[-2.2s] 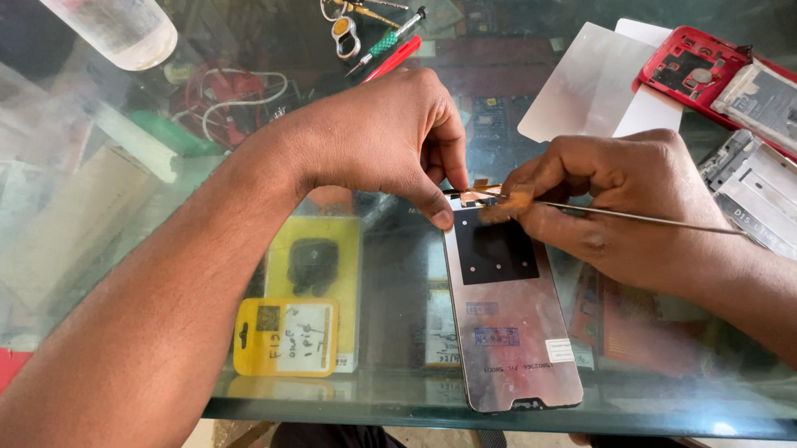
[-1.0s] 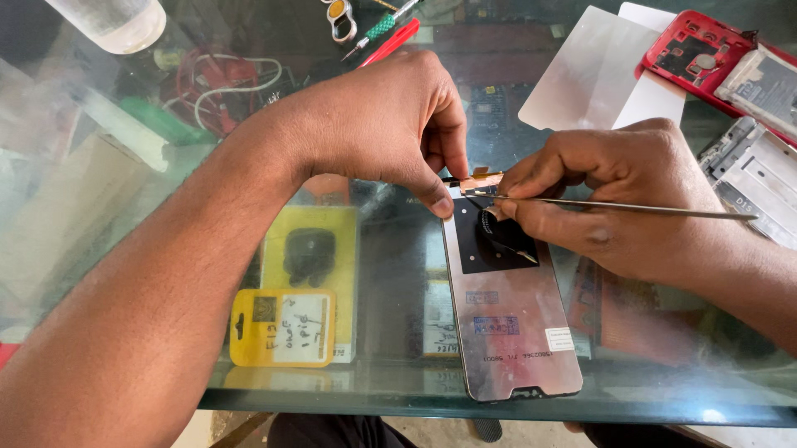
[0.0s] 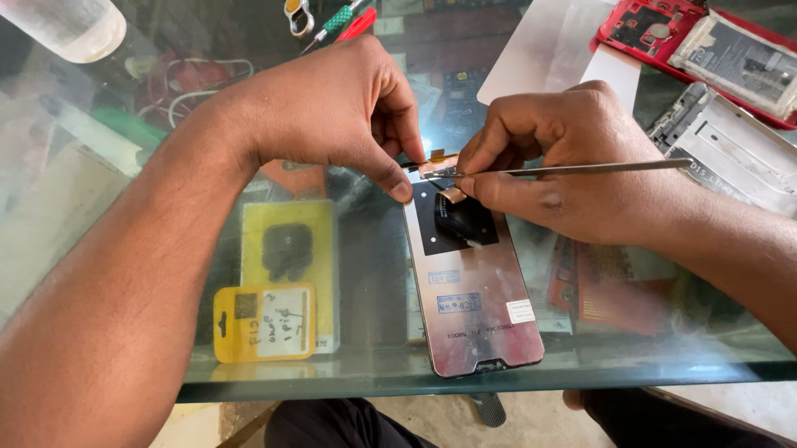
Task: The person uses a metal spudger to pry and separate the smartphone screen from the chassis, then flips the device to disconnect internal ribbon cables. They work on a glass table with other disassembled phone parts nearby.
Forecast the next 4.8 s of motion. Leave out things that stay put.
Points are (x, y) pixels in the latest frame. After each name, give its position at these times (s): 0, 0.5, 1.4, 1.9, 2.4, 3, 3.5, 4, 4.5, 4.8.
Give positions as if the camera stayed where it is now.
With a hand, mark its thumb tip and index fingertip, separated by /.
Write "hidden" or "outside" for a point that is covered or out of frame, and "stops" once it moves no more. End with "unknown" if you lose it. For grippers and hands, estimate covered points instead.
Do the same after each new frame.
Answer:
thin metal spudger: (560, 169) (579, 163) (569, 166) (584, 163) (574, 162) (588, 219) (601, 189) (599, 221) (588, 231) (580, 256)
right hand: (479, 182)/(484, 177) (487, 181)/(494, 176) (485, 175)/(489, 170) (489, 181)/(499, 175) (485, 168)/(496, 165) (490, 216)/(491, 197) (495, 212)/(529, 184) (484, 243)/(512, 220) (505, 226)/(464, 213) (498, 242)/(486, 226)

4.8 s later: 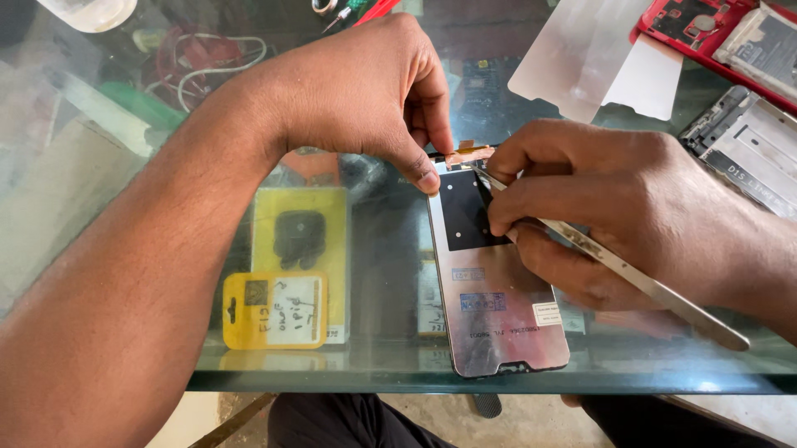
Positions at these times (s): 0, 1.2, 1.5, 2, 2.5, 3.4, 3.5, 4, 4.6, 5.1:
thin metal spudger: (608, 258) (643, 313) (642, 323) (640, 317) (638, 285) (668, 123) (669, 129) (632, 251) (675, 101) (676, 84)
left hand: (427, 189)/(437, 155) (433, 189)/(442, 153) (430, 190)/(437, 153) (429, 190)/(436, 154) (430, 192)/(437, 153) (426, 190)/(433, 156) (423, 191)/(430, 158) (444, 185)/(432, 159) (453, 267)/(429, 162) (456, 266)/(429, 158)
right hand: (520, 239)/(509, 222) (533, 309)/(522, 280) (531, 314)/(523, 294) (539, 304)/(509, 284) (550, 266)/(511, 269) (567, 110)/(527, 119) (551, 120)/(515, 125) (517, 242)/(493, 231) (561, 138)/(540, 140) (549, 146)/(541, 150)

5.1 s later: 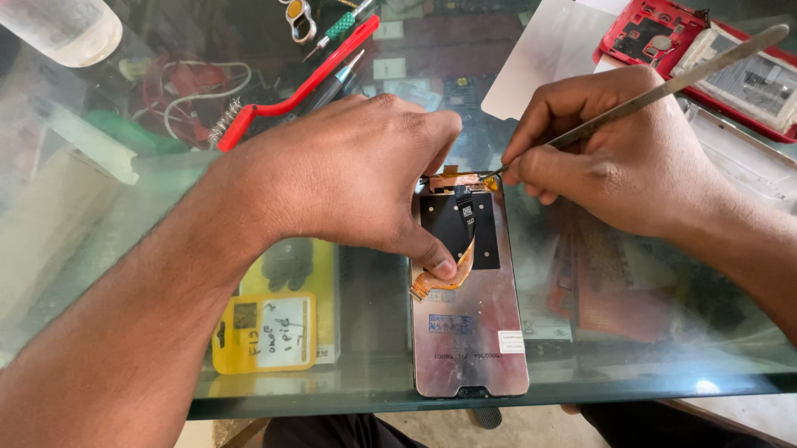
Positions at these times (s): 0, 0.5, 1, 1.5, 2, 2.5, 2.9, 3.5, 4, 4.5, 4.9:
thin metal spudger: (639, 101) (638, 93) (627, 95) (620, 112) (629, 124) (608, 156) (556, 191) (537, 201) (564, 152) (587, 175) (647, 136)
left hand: (441, 281)/(411, 177) (440, 282)/(410, 179) (440, 280)/(410, 177) (440, 281)/(410, 179) (441, 283)/(408, 181) (440, 281)/(407, 180) (434, 277)/(396, 200) (432, 276)/(400, 199) (435, 280)/(403, 185) stops
right hand: (526, 161)/(518, 165) (526, 147)/(521, 159) (524, 148)/(518, 161) (519, 163)/(511, 170) (517, 175)/(511, 169) (508, 160)/(489, 148) (489, 188)/(483, 172) (475, 184)/(480, 169) (494, 142)/(500, 123) (503, 171)/(494, 166) (521, 128)/(479, 141)

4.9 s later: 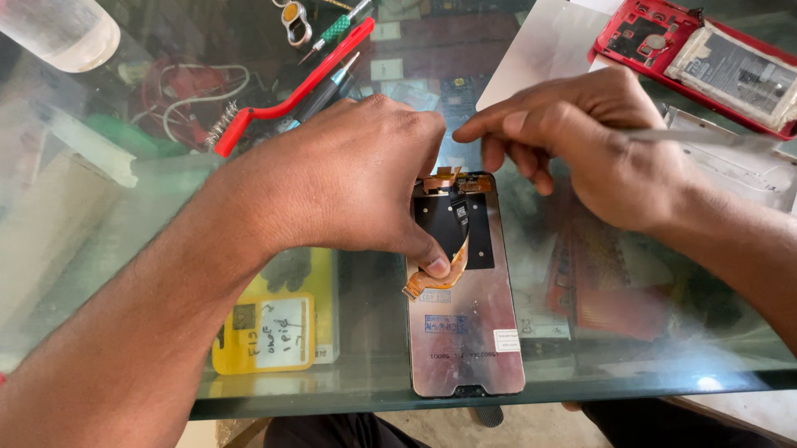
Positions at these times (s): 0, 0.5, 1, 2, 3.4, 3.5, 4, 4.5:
thin metal spudger: (641, 134) (638, 167) (632, 187) (624, 193) (630, 159) (628, 162) (628, 151) (626, 153)
right hand: (517, 128)/(475, 142) (522, 189)/(518, 175) (526, 198)/(532, 180) (524, 204)/(522, 190) (516, 189)/(522, 185) (514, 188)/(520, 188) (519, 175)/(528, 177) (515, 186)/(523, 183)

